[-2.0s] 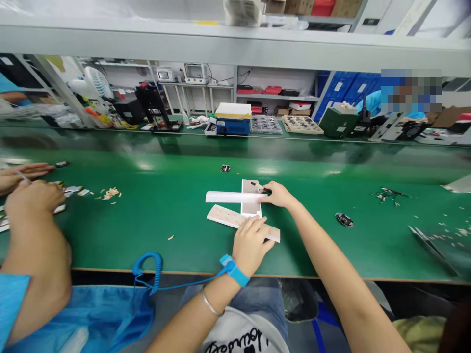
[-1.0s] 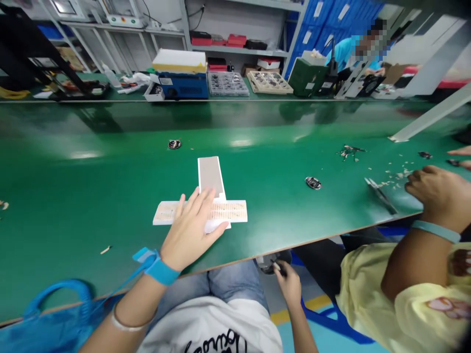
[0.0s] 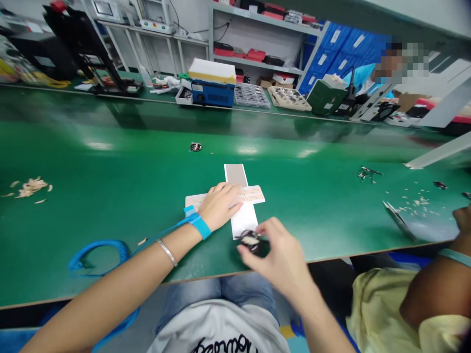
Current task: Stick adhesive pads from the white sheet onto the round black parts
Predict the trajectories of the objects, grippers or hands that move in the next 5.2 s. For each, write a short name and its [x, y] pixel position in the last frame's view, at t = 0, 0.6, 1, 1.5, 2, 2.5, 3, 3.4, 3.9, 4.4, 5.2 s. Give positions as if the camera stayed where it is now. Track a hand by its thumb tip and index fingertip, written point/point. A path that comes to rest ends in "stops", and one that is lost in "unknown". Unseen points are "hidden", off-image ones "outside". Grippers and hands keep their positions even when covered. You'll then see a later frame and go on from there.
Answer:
black tweezers with taped grip: [323, 190] [288, 178] [272, 185] [271, 187] [289, 189] [287, 237] [281, 263] [279, 263] [278, 264] [278, 269] [277, 271]
round black part: [250, 241] [226, 246] [226, 246] [226, 246] [227, 248] [231, 242] [235, 243] stops
left hand: [242, 202]/[244, 188] [241, 210]/[249, 207] [241, 215]/[249, 211] [242, 217]/[249, 211] [239, 249]/[229, 223] [237, 252]/[245, 250] [232, 246]/[239, 247] [232, 245]/[237, 247] [232, 246]/[238, 247] [233, 247]/[240, 246] [233, 256]/[240, 244]
right hand: [247, 241]/[260, 234] [281, 180]/[274, 195] [256, 192]/[262, 192] [255, 193]/[261, 193] [271, 191]/[273, 192] [269, 234]/[271, 233] [258, 256]/[263, 252] [257, 255]/[261, 252] [257, 257]/[260, 253] [255, 258]/[258, 255] [255, 259]/[257, 256]

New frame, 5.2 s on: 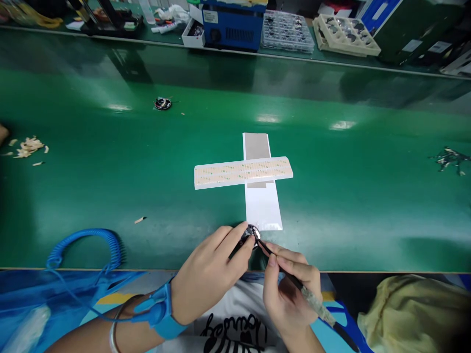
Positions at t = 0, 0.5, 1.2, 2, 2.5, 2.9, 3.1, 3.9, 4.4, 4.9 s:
black tweezers with taped grip: [302, 287] [303, 286] [306, 289] [290, 148] [290, 149] [323, 229] [315, 254] [311, 265] stops
left hand: [243, 251]/[253, 237] [245, 249]/[253, 239] [243, 249]/[256, 236] [232, 213]/[235, 191] [230, 212]/[235, 190] [242, 257]/[251, 215] [248, 248]/[254, 218] [248, 247]/[254, 234] [249, 248]/[256, 237] [246, 246]/[243, 238]
right hand: [271, 259]/[275, 262] [271, 258]/[280, 258] [274, 260]/[286, 262] [271, 156]/[280, 153] [273, 154]/[282, 152] [292, 221]/[305, 220] [281, 244]/[293, 247] [277, 251]/[286, 252] stops

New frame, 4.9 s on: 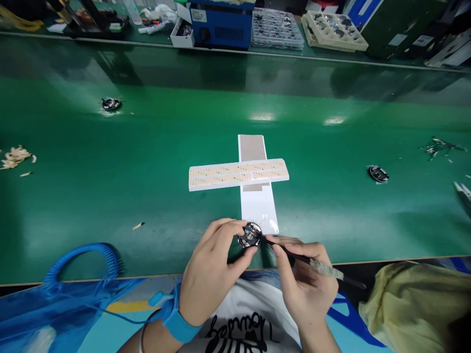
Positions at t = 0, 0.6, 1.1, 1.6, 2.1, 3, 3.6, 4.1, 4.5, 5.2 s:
black tweezers with taped grip: [311, 262] [312, 264] [311, 264] [311, 264] [311, 265] [310, 268] [312, 264] [311, 264] [311, 265] [397, 167]
round black part: [250, 234] [250, 235] [250, 235] [250, 235] [251, 235] [251, 235] [252, 234] [251, 233] [250, 234] [212, 105]
left hand: [247, 245]/[244, 238] [249, 244]/[248, 233] [249, 245]/[249, 235] [249, 245]/[249, 235] [249, 244]/[249, 234] [249, 246]/[251, 237] [251, 246]/[254, 231] [249, 246]/[246, 235] [248, 246]/[245, 235] [222, 109]/[209, 98]
right hand: [276, 250]/[285, 251] [276, 251]/[286, 253] [275, 251]/[284, 253] [277, 249]/[286, 250] [276, 251]/[284, 253] [276, 252]/[283, 255] [278, 250]/[287, 249] [276, 250]/[285, 251] [276, 254]/[284, 254] [366, 175]/[380, 175]

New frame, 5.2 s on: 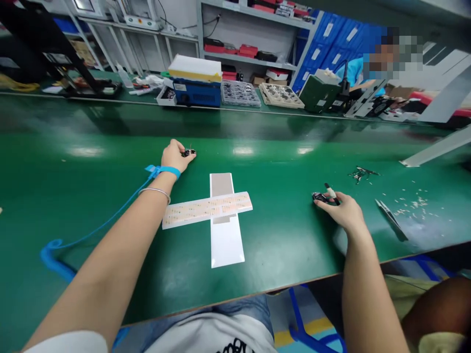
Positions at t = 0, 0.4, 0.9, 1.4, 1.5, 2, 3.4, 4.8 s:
black tweezers with taped grip: [331, 192] [305, 196] [259, 202] [254, 205] [256, 205] [254, 206] [271, 212] [263, 290]
round black part: [188, 153] [167, 164] stops
round black part: [321, 199] [212, 277] [211, 280] [211, 280] [211, 280] [211, 280] [211, 280] [211, 270]
left hand: [197, 154]/[186, 146] [196, 209]/[209, 206] [223, 242]/[236, 229] [222, 243]/[235, 229] [222, 242]/[235, 229] [221, 242]/[235, 230] [219, 280]/[220, 251] [207, 277]/[212, 280]
right hand: [313, 200]/[324, 199] [205, 296]/[221, 273] [244, 202]/[247, 206] [239, 209]/[246, 208] [241, 208]/[248, 207] [238, 209]/[246, 208] [256, 216]/[262, 213] [236, 281]/[243, 280]

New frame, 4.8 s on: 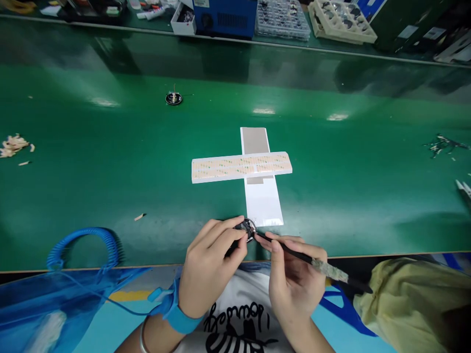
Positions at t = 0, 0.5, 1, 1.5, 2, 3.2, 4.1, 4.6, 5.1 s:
black tweezers with taped grip: [311, 261] [307, 261] [308, 266] [307, 266] [304, 276] [311, 274] [291, 143] [293, 142] [316, 240]
left hand: [241, 236]/[247, 240] [240, 235]/[247, 240] [238, 234]/[246, 240] [240, 237]/[247, 241] [245, 244]/[250, 236] [245, 242]/[255, 226] [242, 201]/[249, 183] [240, 200]/[249, 182] [245, 244]/[253, 212]
right hand: [274, 246]/[287, 246] [271, 246]/[283, 247] [271, 247]/[284, 248] [270, 247]/[283, 247] [267, 252]/[276, 249] [270, 249]/[287, 249] [269, 151]/[281, 147] [277, 146]/[287, 143] [279, 232]/[292, 234]

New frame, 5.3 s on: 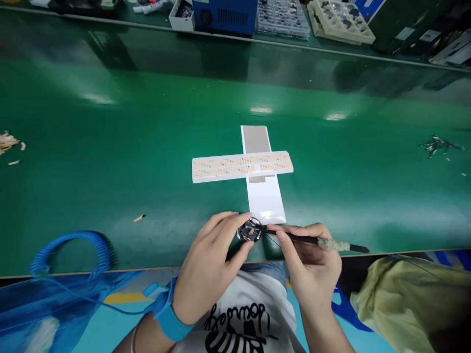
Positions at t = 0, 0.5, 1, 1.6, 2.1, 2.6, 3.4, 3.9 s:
left hand: [247, 239]/[251, 216] [247, 240]/[252, 232] [247, 242]/[255, 230] [246, 240]/[250, 228] [246, 240]/[251, 229] [247, 241]/[256, 228] [247, 240]/[253, 223] [247, 240]/[253, 222]

